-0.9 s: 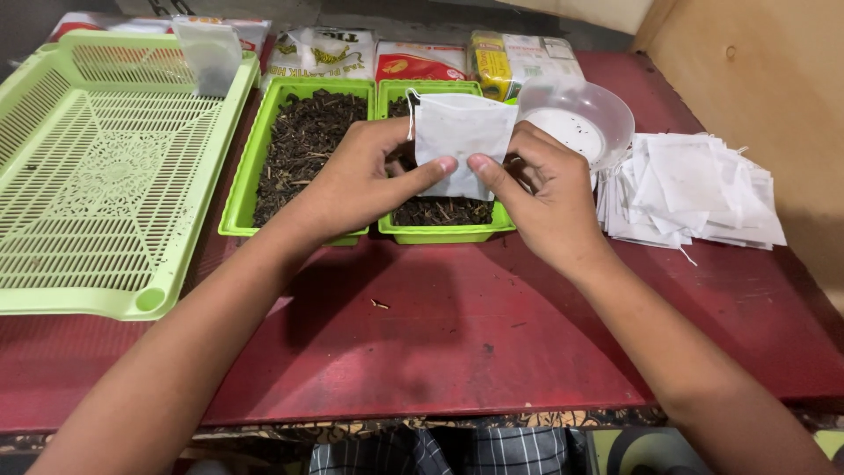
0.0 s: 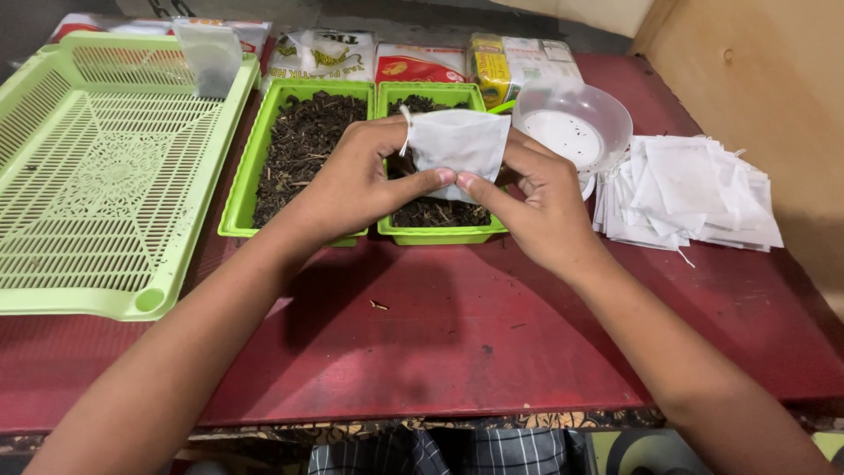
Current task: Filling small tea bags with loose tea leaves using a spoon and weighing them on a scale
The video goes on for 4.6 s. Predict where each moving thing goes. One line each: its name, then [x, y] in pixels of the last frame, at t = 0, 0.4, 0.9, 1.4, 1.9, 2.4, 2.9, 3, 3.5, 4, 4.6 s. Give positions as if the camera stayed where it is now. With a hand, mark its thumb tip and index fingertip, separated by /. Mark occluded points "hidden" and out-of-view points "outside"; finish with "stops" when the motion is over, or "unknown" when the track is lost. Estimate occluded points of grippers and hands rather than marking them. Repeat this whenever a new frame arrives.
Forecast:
white drawstring tea bag with tea leaves: [458, 150] [450, 138] [456, 132] [497, 124] [584, 83] [585, 109] [590, 117] [587, 123] [576, 138] [585, 148] [583, 139]
left hand: [447, 175]/[459, 142] [446, 167]/[452, 130] [445, 178]/[446, 141] [495, 136]/[491, 127] [578, 50]/[556, 63] [575, 65]/[569, 60] [564, 135]/[572, 109] [565, 133]/[574, 121] [553, 119]/[578, 135] [546, 124]/[579, 142] [503, 110]/[514, 102]
right hand: [464, 177]/[457, 145] [473, 186]/[467, 155] [485, 170]/[482, 151] [525, 130]/[523, 132] [611, 95]/[619, 89] [611, 118]/[624, 115] [611, 124]/[610, 127] [604, 124]/[609, 139] [617, 117]/[616, 129] [616, 128]/[621, 163] [658, 131]/[631, 108]

